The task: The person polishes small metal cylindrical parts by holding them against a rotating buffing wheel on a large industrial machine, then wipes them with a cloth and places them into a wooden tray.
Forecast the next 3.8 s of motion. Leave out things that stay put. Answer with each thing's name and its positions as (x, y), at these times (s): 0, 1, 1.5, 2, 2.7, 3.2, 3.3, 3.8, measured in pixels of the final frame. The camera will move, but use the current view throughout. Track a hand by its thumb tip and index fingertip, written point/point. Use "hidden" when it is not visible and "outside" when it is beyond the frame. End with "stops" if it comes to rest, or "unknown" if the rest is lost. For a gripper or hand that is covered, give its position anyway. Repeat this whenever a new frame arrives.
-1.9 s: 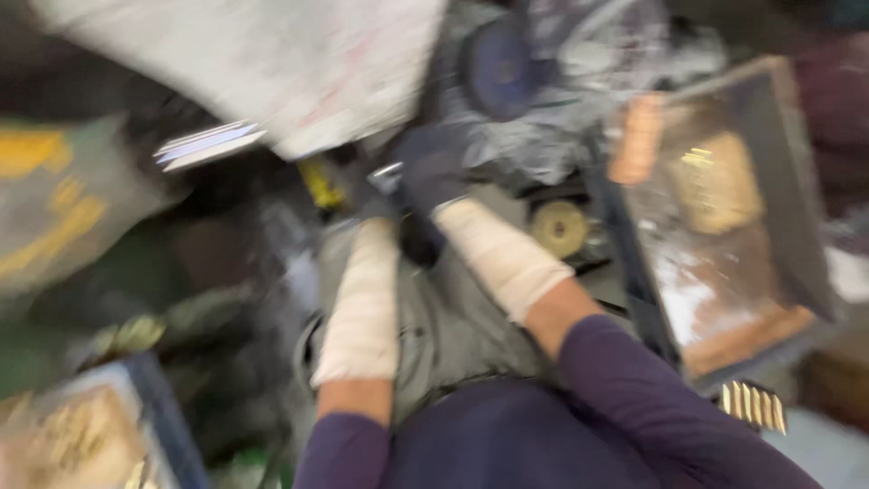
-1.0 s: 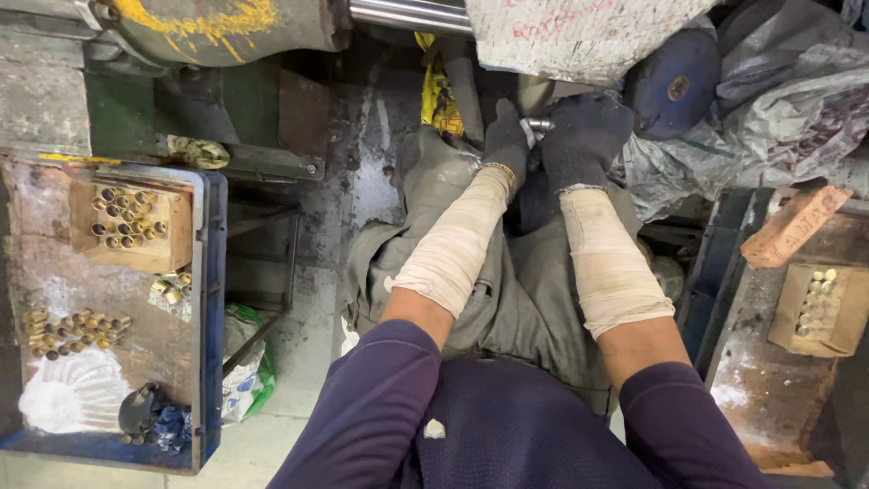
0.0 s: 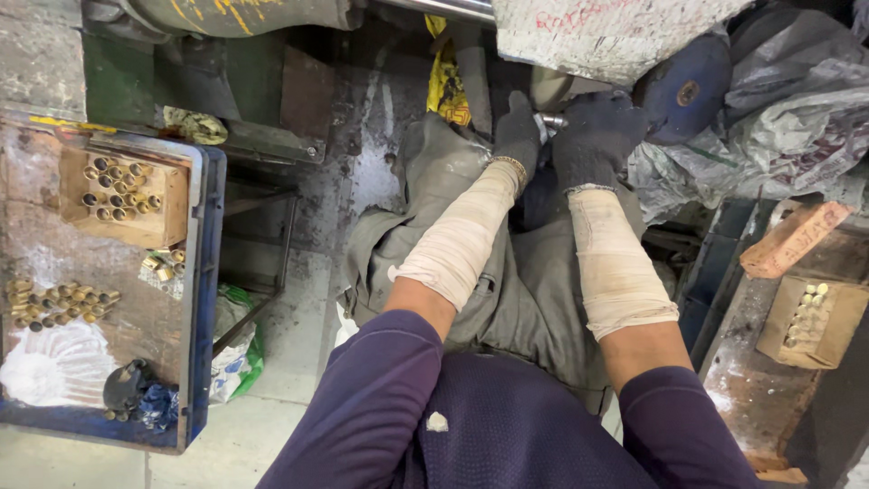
wooden-handled holder tool: (559, 122) (562, 124) (566, 144) (550, 334) (567, 129) (563, 129) (565, 129) (548, 130)
small brass cap: (546, 120) (548, 122) (553, 136) (578, 269) (554, 122) (549, 125) (551, 125) (537, 127)
left hand: (522, 99)/(539, 121) (525, 100)/(535, 120) (549, 89)/(557, 120) (610, 240)/(634, 225) (539, 86)/(551, 108) (525, 98)/(557, 124) (517, 97)/(555, 119) (515, 92)/(542, 119)
right hand: (570, 123)/(581, 117) (571, 128)/(581, 123) (559, 157)/(571, 147) (541, 317)/(511, 298) (576, 135)/(577, 133) (583, 126)/(585, 122) (581, 132)/(591, 125) (589, 139)/(586, 139)

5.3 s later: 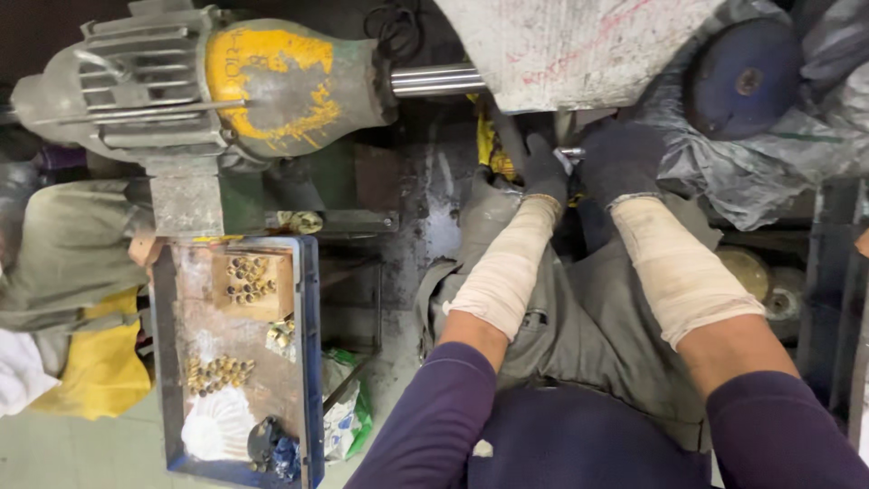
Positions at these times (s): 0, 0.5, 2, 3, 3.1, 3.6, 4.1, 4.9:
left hand: (545, 139)/(549, 147) (555, 148)/(540, 145) (554, 135)/(533, 131) (545, 139)/(534, 145) (545, 139)/(534, 146) (549, 136)/(540, 146) (556, 145)/(535, 138) (556, 140)/(536, 132)
right hand: (592, 148)/(599, 148) (593, 147)/(596, 150) (609, 150)/(605, 149) (609, 144)/(607, 144) stops

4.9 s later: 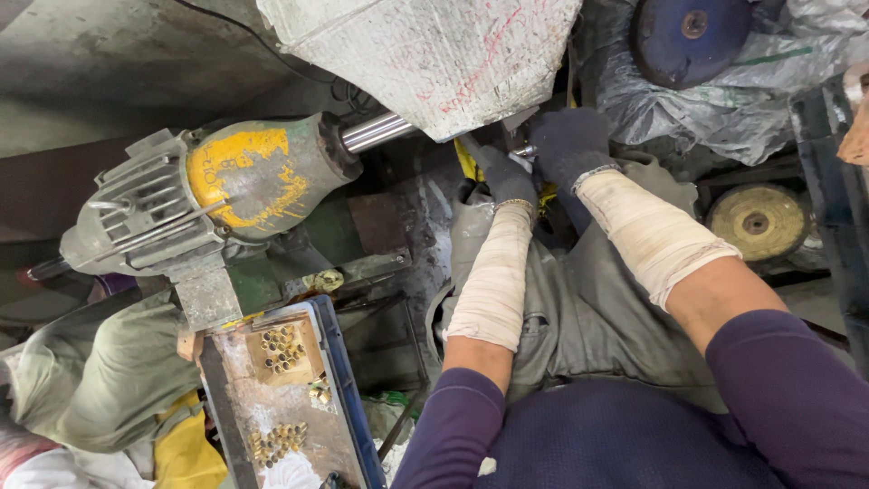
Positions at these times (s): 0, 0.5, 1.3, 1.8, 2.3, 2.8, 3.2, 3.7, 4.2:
wooden-handled holder tool: (530, 151) (530, 152) (486, 331) (312, 383) (295, 390) (434, 335) (453, 325) (424, 350) (461, 340)
small brass cap: (519, 153) (518, 156) (488, 312) (297, 365) hidden hidden hidden hidden hidden
small brass cap: hidden hidden hidden hidden hidden hidden hidden (303, 415) (437, 340)
left hand: (512, 148)/(492, 147) (499, 148)/(507, 155) (498, 347)/(470, 323) (334, 390)/(317, 385) (290, 397)/(276, 401) (457, 382)/(426, 349) (312, 403)/(306, 409) (318, 424)/(317, 405) (442, 368)/(441, 333)
right hand: (550, 141)/(549, 140) (537, 148)/(532, 144) (455, 360)/(425, 329) (464, 354)/(435, 323) (449, 350)/(424, 327) (432, 350)/(426, 346) (442, 320)/(426, 313) (425, 371)/(409, 345) (455, 362)/(435, 312)

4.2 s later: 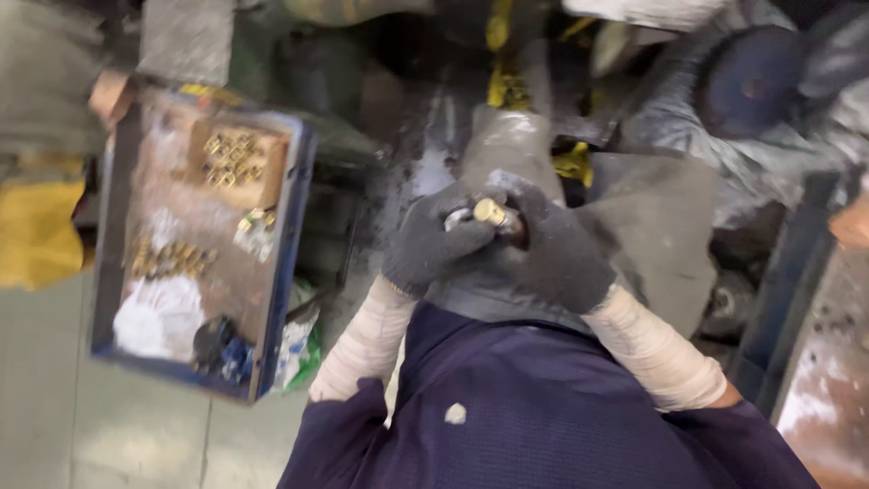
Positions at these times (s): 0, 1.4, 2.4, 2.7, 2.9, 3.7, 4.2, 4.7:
orange polishing compound bar: (853, 221) (573, 167) outside outside stops
wooden-handled holder tool: (508, 224) (548, 218) (540, 215) (596, 212) (636, 225) (634, 138) (595, 123) (579, 115)
small brass cap: (487, 211) (512, 206) (511, 199) (572, 196) (630, 198) (610, 129) (579, 117) (565, 113)
left hand: (487, 235)/(496, 206) (544, 231)/(537, 202) (540, 227)/(531, 196) (600, 229)/(593, 199) (614, 235)/(612, 197) (556, 78)/(575, 105) (563, 108)/(564, 118) (552, 99)/(563, 119)
right hand: (491, 241)/(496, 185) (589, 122)/(571, 129) outside (693, 214)/(744, 160) (617, 251)/(646, 182) (612, 137)/(625, 124) (606, 128)/(604, 120) (603, 105)/(603, 102)

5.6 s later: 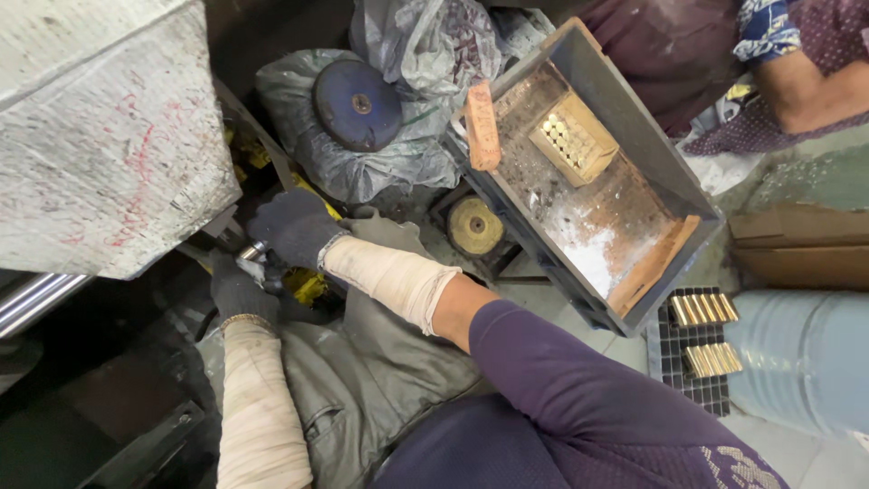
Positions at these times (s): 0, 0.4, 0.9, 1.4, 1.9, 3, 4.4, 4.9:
wooden-handled holder tool: (261, 247) (259, 251) (260, 245) (275, 233) (266, 250) stops
left hand: (215, 245)/(250, 244) (221, 248)/(252, 251) (210, 247)/(249, 243) (220, 256)/(236, 257) (222, 252)/(248, 261) (237, 253)/(259, 253) (224, 262)/(261, 255) (233, 249)/(270, 235)
right hand: (266, 238)/(263, 235) (266, 232)/(265, 230) (271, 236)/(268, 236) (271, 269)/(270, 248) (264, 258)/(256, 244) (266, 238)/(268, 234) (258, 250)/(259, 245) (267, 242)/(271, 239)

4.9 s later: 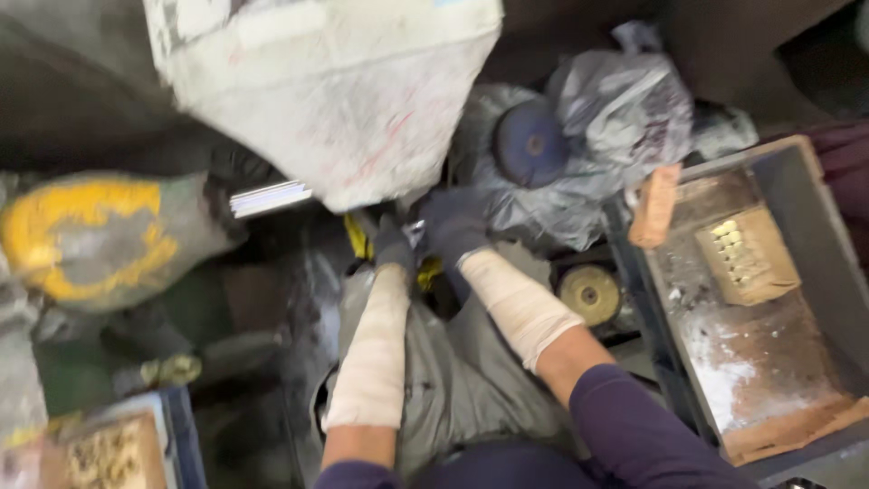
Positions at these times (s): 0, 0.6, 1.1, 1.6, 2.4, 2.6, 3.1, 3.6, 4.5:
wooden-handled holder tool: (421, 225) (427, 232) (443, 251) (453, 233) (451, 223) (446, 220) (390, 224) (424, 218) (412, 215)
small brass cap: (411, 228) (415, 236) (431, 241) (450, 219) (438, 216) (432, 218) (378, 226) (415, 220) (403, 216)
left hand: (392, 211)/(422, 214) (399, 221)/(409, 231) (409, 244)/(407, 225) (412, 268)/(424, 221) (421, 257)/(418, 237) (386, 226)/(406, 218) (354, 210)/(378, 224) (381, 213)/(401, 214) (379, 205)/(399, 213)
right hand: (435, 218)/(437, 217) (428, 247)/(430, 235) (421, 267)/(417, 242) (425, 257)/(427, 240) (441, 240)/(441, 221) (441, 228)/(438, 217) (400, 223)/(392, 217) (440, 208)/(441, 207) (426, 206)/(429, 203)

